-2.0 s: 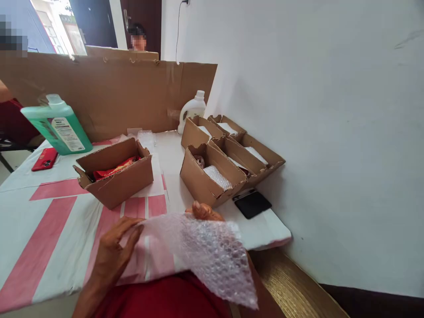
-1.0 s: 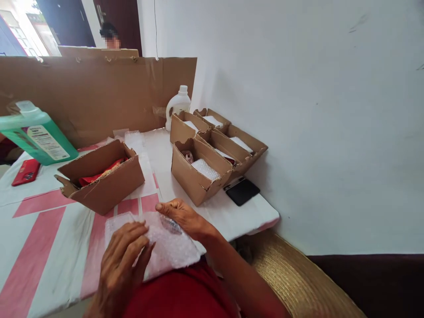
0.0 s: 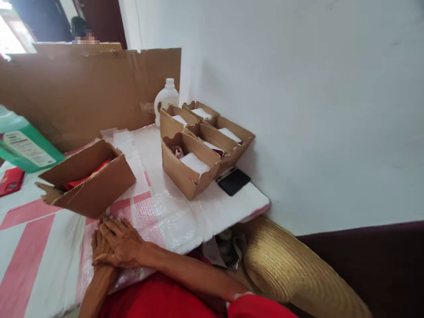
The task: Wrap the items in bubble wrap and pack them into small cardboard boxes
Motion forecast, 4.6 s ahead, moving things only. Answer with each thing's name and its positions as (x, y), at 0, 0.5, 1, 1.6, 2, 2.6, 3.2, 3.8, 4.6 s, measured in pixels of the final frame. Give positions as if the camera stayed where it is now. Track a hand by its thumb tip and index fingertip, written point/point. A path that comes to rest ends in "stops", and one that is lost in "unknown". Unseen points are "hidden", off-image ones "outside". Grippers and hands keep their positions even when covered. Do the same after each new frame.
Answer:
clear bubble wrap sheet: (144, 237) (139, 241) (138, 244) (135, 246) (133, 239) (135, 232) (128, 233) (132, 233) (136, 232)
left hand: (121, 239)/(120, 217) (113, 241)/(97, 226) (104, 293)/(104, 257) (78, 293)/(90, 273) (85, 277)/(85, 275) (90, 267)/(83, 271) (106, 271)/(109, 257) (110, 269)/(112, 254) (126, 290)/(128, 269)
right hand: (90, 264)/(98, 226) (158, 210)/(163, 190) (187, 260)/(174, 223) (184, 239)/(178, 222) (185, 226)/(182, 224) (179, 214)/(183, 217) (153, 231)/(149, 222) (173, 237)/(176, 213) (164, 203)/(163, 206)

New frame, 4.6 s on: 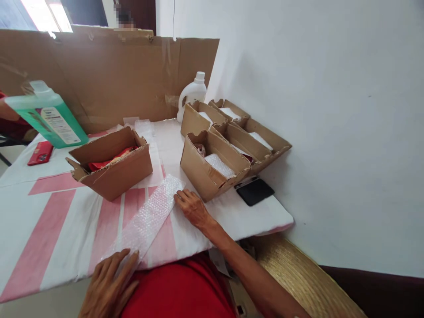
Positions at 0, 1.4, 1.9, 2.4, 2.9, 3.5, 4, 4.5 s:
clear bubble wrap sheet: (147, 221) (156, 218) (156, 218) (156, 220) (156, 223) (157, 222) (161, 210) (166, 208)
left hand: (133, 274)/(137, 255) (143, 235)/(142, 232) (145, 250)/(152, 239) (138, 253)/(154, 245) (141, 254)/(153, 247) (140, 254)/(152, 247) (153, 210)/(151, 202) (164, 216)/(168, 201)
right hand: (178, 198)/(176, 201) (161, 232)/(165, 221) (166, 226)/(169, 208) (169, 224)/(163, 220) (167, 224)/(167, 224) (170, 225)/(167, 227) (172, 223)/(171, 228) (173, 218)/(171, 206)

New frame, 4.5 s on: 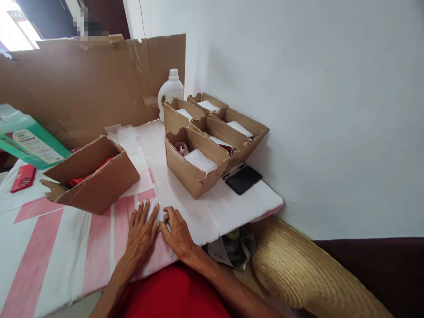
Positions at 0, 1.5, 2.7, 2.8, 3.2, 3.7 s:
clear bubble wrap sheet: (155, 214) (90, 168) (63, 190) (87, 181) (88, 164) (131, 118)
small cardboard box with red packets: (95, 177) (95, 177) (68, 192) (88, 187) (91, 170) (134, 124)
left hand: (154, 222)/(156, 206) (74, 174)/(81, 175) (56, 219)/(58, 209) (65, 219)/(65, 207) (75, 187)/(79, 182) (108, 117)/(116, 118)
right hand: (163, 222)/(160, 211) (102, 169)/(102, 162) (110, 206)/(113, 177) (118, 205)/(122, 175) (121, 197)/(135, 167) (134, 154)/(153, 136)

